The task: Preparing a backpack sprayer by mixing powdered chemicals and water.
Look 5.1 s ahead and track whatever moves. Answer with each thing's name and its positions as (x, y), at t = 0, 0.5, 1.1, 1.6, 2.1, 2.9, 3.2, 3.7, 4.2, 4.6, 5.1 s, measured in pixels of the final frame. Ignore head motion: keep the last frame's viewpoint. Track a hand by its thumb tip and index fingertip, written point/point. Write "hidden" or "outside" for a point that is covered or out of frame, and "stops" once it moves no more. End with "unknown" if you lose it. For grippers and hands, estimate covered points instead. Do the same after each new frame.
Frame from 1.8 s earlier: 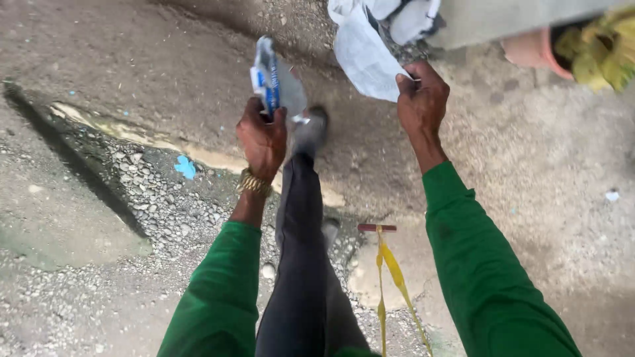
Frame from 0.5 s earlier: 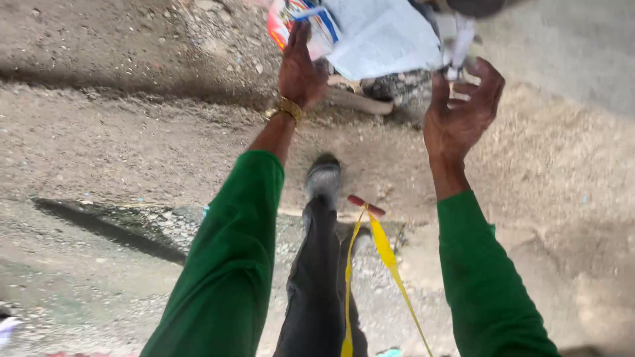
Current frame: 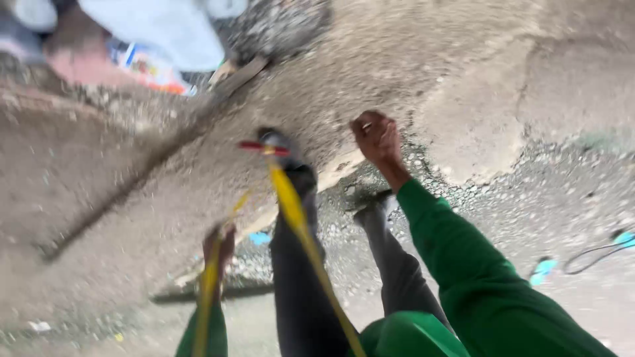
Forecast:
left hand: (232, 226)/(228, 224) (339, 237)/(333, 234) outside outside outside outside outside outside outside outside outside
right hand: (352, 125)/(357, 132) (565, 279)/(553, 280) outside outside outside outside outside outside outside outside outside

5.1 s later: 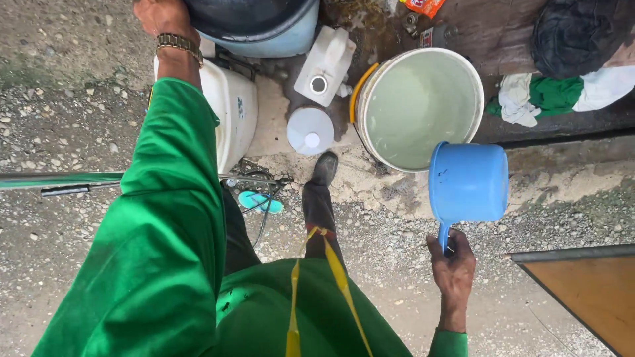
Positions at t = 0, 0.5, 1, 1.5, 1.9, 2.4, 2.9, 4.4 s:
blue plastic water dipper: (468, 183) (471, 129) (452, 118) (414, 118) (428, 137) (359, 163) (240, 163) (198, 162)
black plastic basin: (248, 14) (256, 37) (256, 37) (256, 37) (256, 37) (256, 37) (256, 37) hidden
left hand: outside (189, 23)/(184, 20) (160, 201)/(127, 202) (173, 172)/(179, 166) (155, 197)/(161, 192) (130, 210)/(132, 202) (132, 214)/(132, 205) (163, 220)/(162, 199)
right hand: (431, 235)/(438, 232) (439, 187)/(440, 183) (428, 171)/(431, 171) (412, 155)/(407, 165) (431, 176)/(411, 187) (369, 221)/(354, 229) (275, 223)/(272, 234) (228, 217)/(237, 229)

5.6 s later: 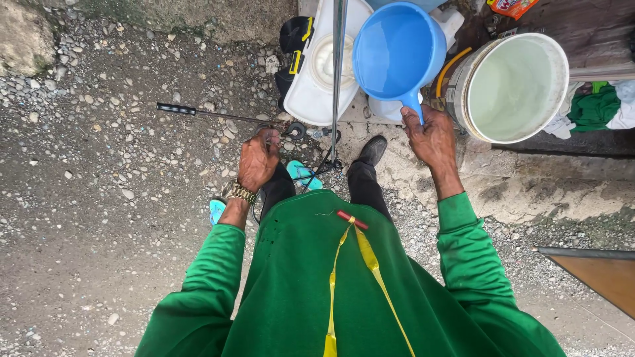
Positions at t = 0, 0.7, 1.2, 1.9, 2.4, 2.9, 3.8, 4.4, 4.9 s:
blue plastic water dipper: (398, 53) (396, 48) (393, 46) (381, 43) (376, 44) (548, 89) (516, 84) (526, 102) (410, 89)
left hand: (273, 146)/(275, 134) (270, 150)/(272, 138) (273, 148)/(275, 136) (272, 145)/(274, 133) (278, 144)/(280, 134) (303, 147)/(304, 138) (312, 152)/(307, 147) (300, 148)/(302, 140) (281, 148)/(285, 137)
right hand: (404, 108)/(404, 118) (400, 106)/(404, 111) (395, 104)/(404, 108) (383, 107)/(396, 102) (384, 118)/(393, 104) (502, 127)/(507, 133) (507, 114)/(492, 123) (509, 150)/(491, 159) (413, 146)/(402, 158)

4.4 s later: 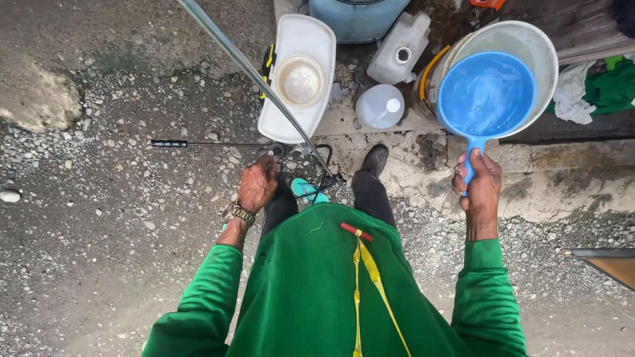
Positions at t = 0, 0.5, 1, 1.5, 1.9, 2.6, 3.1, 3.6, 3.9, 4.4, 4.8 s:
blue plastic water dipper: (486, 95) (359, 99) (332, 88) (332, 85) (331, 81) (334, 76) (336, 78) (329, 74) (327, 70) (322, 66) (311, 63)
left hand: (272, 168)/(275, 160) (253, 171)/(257, 159) (243, 183)/(247, 172) (242, 170)/(246, 159) (243, 165)/(248, 154) (246, 154)/(249, 144) (251, 157)/(251, 149) (249, 161)/(252, 152) (249, 166)/(252, 156) (249, 165)/(254, 155) (255, 163)/(260, 154)
right hand: (479, 147)/(462, 159) (371, 155)/(364, 167) (344, 140)/(344, 154) (343, 136)/(343, 150) (342, 134)/(344, 146) (340, 131)/(345, 129) (341, 139)/(341, 134) (333, 132)/(344, 135) (331, 130)/(348, 127) (327, 128)/(344, 125) (323, 134)/(335, 125)

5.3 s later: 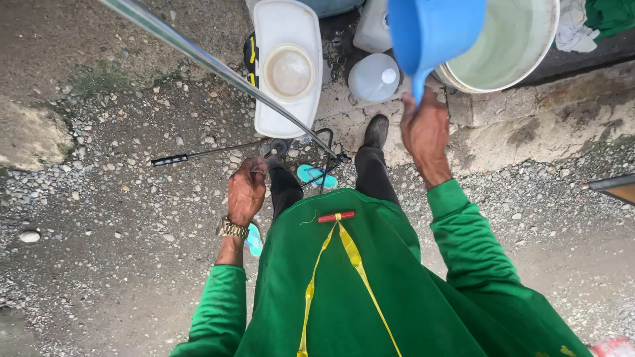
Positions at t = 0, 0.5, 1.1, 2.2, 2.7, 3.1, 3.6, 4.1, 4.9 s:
blue plastic water dipper: (435, 30) (508, 29) (483, 23) (376, 68) (329, 69) (332, 68) (329, 60) (330, 51) (325, 58)
left hand: (262, 169)/(262, 160) (286, 174)/(283, 166) (293, 174)/(291, 163) (265, 165)/(266, 153) (257, 175)/(259, 161) (266, 170)/(267, 156) (269, 166)/(271, 151) (268, 164)/(266, 149) (279, 161)/(276, 141)
right hand: (409, 97)/(417, 93) (479, 75)/(499, 73) (487, 55)/(478, 71) (398, 124)/(391, 140) (353, 121)/(355, 134) (357, 120)/(361, 132) (353, 115)/(360, 127) (355, 109)/(363, 115) (340, 112)/(352, 113)

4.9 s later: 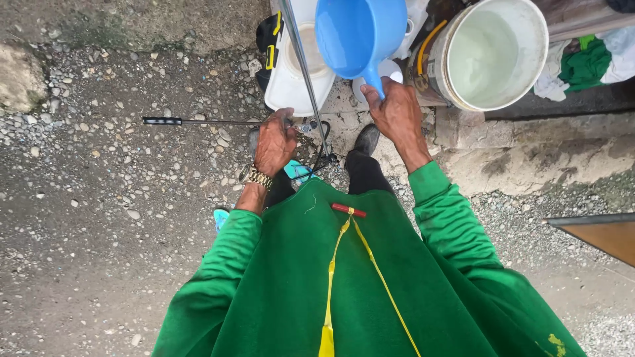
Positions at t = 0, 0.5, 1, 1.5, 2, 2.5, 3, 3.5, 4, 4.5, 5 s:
blue plastic water dipper: (360, 33) (356, 37) (347, 29) (353, 32) (537, 77) (516, 60) (487, 55) (498, 46) (500, 50) (397, 41) (365, 41)
left hand: (290, 130)/(290, 111) (300, 129)/(301, 110) (302, 131)/(302, 110) (300, 122)/(302, 101) (317, 114)/(313, 101) (329, 114)/(309, 100) (325, 114)/(307, 103) (320, 113)/(315, 100) (309, 119)/(312, 103) (298, 128)/(298, 109) (278, 167)/(277, 153)
right hand: (364, 87)/(373, 92) (361, 93)/(372, 90) (354, 90)/(366, 83) (363, 95)/(369, 88) (508, 114)/(506, 120) (493, 90)/(497, 94) (476, 76)/(478, 84) (500, 79)/(489, 93) (502, 104)/(486, 121) (409, 100)/(402, 114) (382, 99)/(381, 109)

